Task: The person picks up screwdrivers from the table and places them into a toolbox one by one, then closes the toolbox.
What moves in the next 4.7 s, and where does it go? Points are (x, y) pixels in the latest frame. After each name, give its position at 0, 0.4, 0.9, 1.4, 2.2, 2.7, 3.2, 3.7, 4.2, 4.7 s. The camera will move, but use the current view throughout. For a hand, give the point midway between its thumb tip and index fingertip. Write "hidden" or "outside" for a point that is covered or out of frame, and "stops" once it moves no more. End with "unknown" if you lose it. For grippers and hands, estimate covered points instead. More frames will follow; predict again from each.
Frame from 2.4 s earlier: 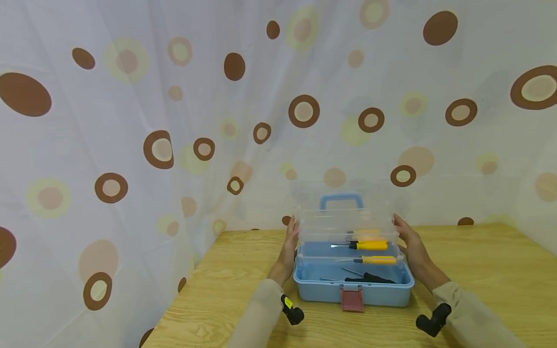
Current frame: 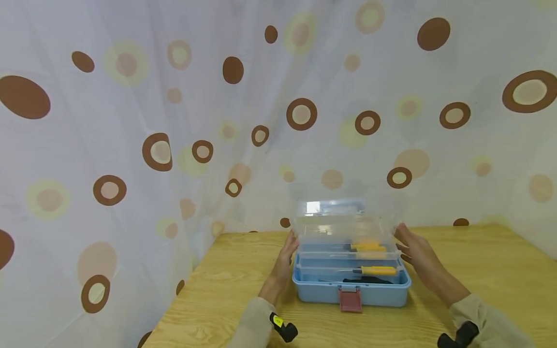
blue toolbox with clear lid and pink latch: (349, 255) (349, 255) (349, 255) (349, 256) (350, 261) (350, 262) (350, 264) stops
left hand: (301, 230) (300, 229) (300, 228) (300, 231) (302, 239) (302, 242) (303, 247) (303, 253) (303, 257) (304, 258)

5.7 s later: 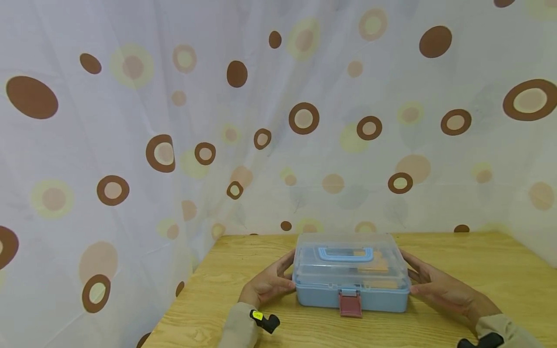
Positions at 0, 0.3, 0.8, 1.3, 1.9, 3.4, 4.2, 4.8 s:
left hand: (304, 262) (304, 262) (304, 262) (304, 242) (330, 244) (342, 277) stops
right hand: (404, 262) (404, 262) (403, 260) (413, 262) (403, 310) (363, 316) (358, 306) (356, 305)

